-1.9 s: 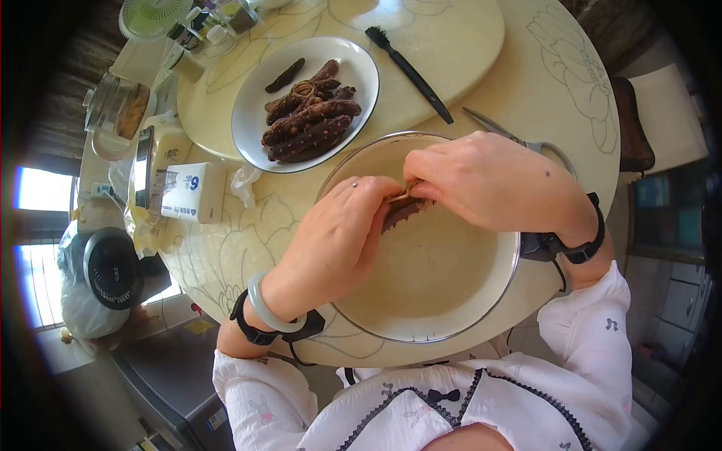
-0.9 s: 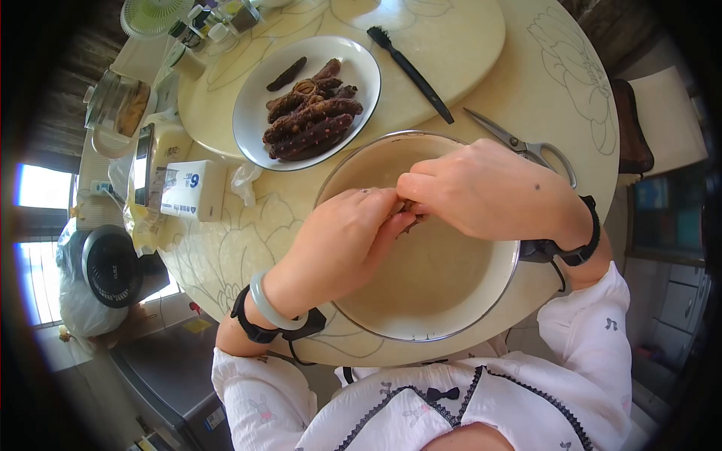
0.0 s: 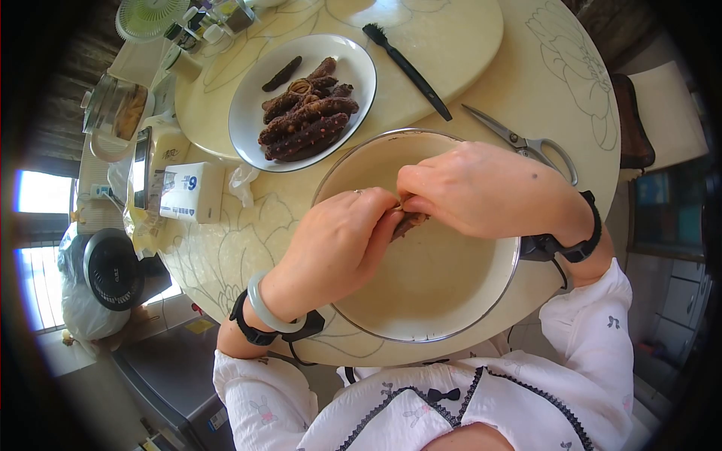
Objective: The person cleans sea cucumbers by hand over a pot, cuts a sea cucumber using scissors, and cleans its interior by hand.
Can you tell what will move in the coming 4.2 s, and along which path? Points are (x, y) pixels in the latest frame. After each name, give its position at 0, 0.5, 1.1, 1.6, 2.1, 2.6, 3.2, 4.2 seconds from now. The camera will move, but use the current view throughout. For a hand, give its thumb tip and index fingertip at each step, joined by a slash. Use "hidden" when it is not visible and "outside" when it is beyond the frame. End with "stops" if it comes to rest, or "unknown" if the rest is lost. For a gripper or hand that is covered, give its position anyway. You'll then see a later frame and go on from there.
left hand: (392, 217)/(390, 212) (375, 212)/(400, 192) (404, 226)/(403, 198) (400, 220)/(398, 214) (396, 230)/(400, 219) (376, 227)/(402, 209) (388, 224)/(398, 190) (400, 228)/(389, 223)
right hand: (416, 208)/(429, 196) (433, 191)/(440, 184) (433, 208)/(437, 198) (434, 202)/(427, 195) (429, 204)/(426, 198) (428, 214)/(425, 202) (435, 213)/(426, 200) (409, 212)/(414, 206)

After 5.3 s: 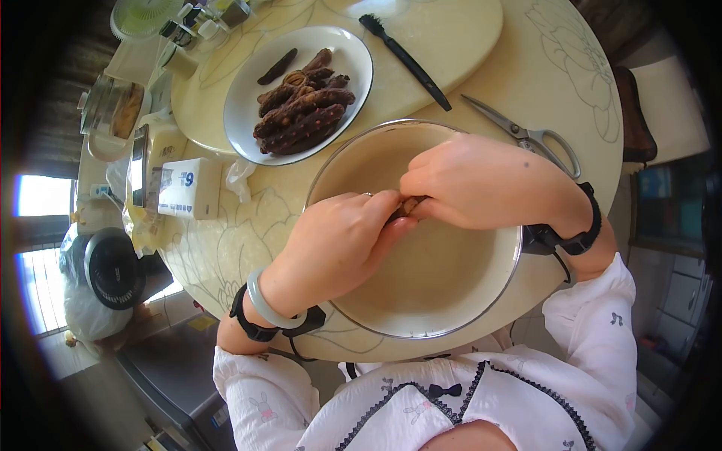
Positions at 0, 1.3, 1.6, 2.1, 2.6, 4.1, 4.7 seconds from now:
dark brown slit sea cucumber: (407, 207) (408, 217) (410, 212) (413, 202) (412, 201) (405, 191) (416, 189)
left hand: (401, 224)/(397, 203) (370, 223)/(404, 183) (399, 225)/(401, 188) (385, 214)/(396, 202) (373, 215)/(398, 197) (393, 208)/(399, 204) (383, 191)/(397, 191)
right hand: (423, 212)/(431, 200) (430, 206)/(432, 195) (433, 210)/(437, 202) (431, 196)/(435, 186) (433, 197)/(437, 180) (415, 196)/(416, 187) (415, 180)/(421, 191)

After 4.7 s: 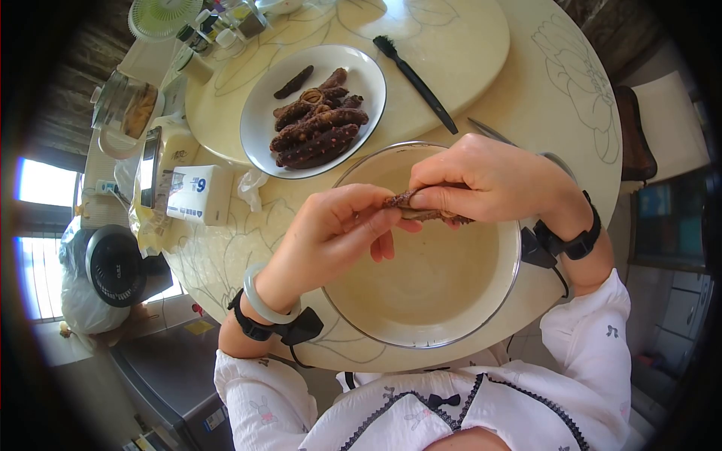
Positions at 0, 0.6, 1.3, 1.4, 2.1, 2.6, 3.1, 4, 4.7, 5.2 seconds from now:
dark brown slit sea cucumber: (423, 207) (422, 205) (411, 235) (410, 237) (422, 226) (415, 236) (413, 246) (411, 239) stops
left hand: (392, 209)/(404, 209) (386, 200)/(403, 210) (404, 245)/(405, 230) (406, 251)/(409, 235) (401, 237)/(404, 221) (402, 245)/(405, 230) (400, 253)/(399, 238) (393, 239)/(396, 232) (389, 232)/(391, 227) (397, 238)/(391, 235)
right hand: (422, 199)/(427, 210) (425, 198)/(432, 206) (425, 239)/(442, 224) (428, 238)/(446, 223) (457, 230)/(442, 214) (436, 239)/(438, 230) (434, 235)/(435, 235) (431, 232)/(433, 231) (428, 227)/(428, 228) (427, 228)/(434, 231)

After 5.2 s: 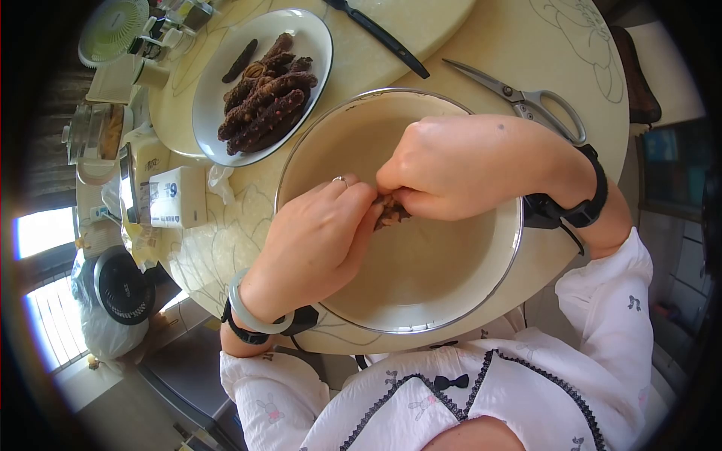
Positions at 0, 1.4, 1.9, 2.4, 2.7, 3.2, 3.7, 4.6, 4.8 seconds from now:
dark brown slit sea cucumber: (389, 210) (392, 218) (392, 218) (396, 217) (395, 211) (388, 227) (380, 223) (392, 220) (392, 220)
left hand: (372, 210)/(365, 208) (371, 221)/(368, 213) (371, 225)/(370, 210) (380, 215)/(373, 206) (388, 216)/(383, 201) (375, 237)/(380, 214) (371, 233)/(380, 213) (375, 226)/(382, 219) (374, 226)/(380, 217)
right hand: (405, 195)/(416, 195) (424, 208)/(431, 200) (438, 209)/(436, 206) (415, 215)/(405, 202) (420, 217)/(413, 204) (423, 235)/(424, 224) (402, 230)/(409, 210) (417, 220)/(416, 212) (418, 221)/(413, 214)

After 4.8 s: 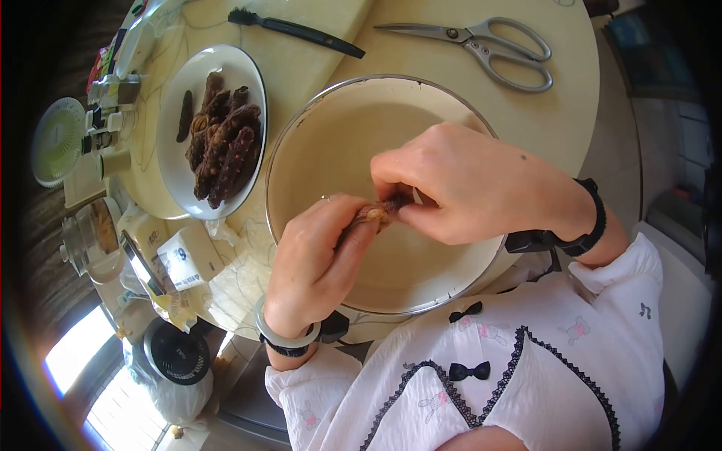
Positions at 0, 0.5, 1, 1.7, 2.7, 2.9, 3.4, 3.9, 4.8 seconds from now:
dark brown slit sea cucumber: (381, 210) (375, 205) (358, 200) (375, 173) (396, 194) (412, 192) (408, 195) (402, 194) (422, 192)
left hand: (367, 222)/(369, 210) (368, 214)/(365, 206) (358, 206)/(312, 149) (365, 211)/(357, 198) (368, 217)/(367, 193) (389, 223)/(379, 197) (368, 211)/(378, 205) (382, 213)/(377, 202) (217, 243)/(204, 226)
right hand: (406, 202)/(399, 197) (417, 201)/(405, 187) (391, 207)/(390, 191) (380, 193)/(362, 156) (411, 188)/(400, 179) (412, 194)/(397, 186) (404, 197)/(393, 188) (398, 198)/(387, 189) (427, 188)/(411, 181)

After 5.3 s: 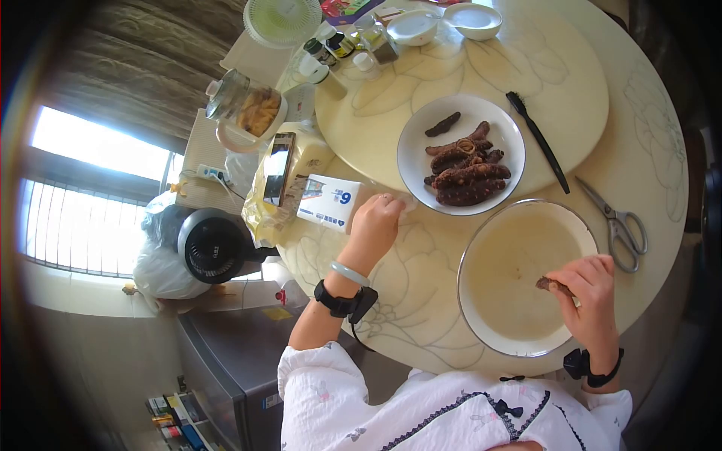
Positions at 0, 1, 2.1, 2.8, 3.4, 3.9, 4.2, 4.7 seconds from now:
dark brown slit sea cucumber: (554, 285) (554, 286) (554, 286) (552, 282) (547, 285) (542, 283) (536, 286) (544, 287)
left hand: (395, 208)/(400, 205) (286, 158)/(279, 139) (378, 215)/(399, 178) (524, 305)/(529, 278) (527, 284)/(526, 285) (521, 282)/(527, 278) (519, 286)/(526, 271) (525, 294)/(533, 283)

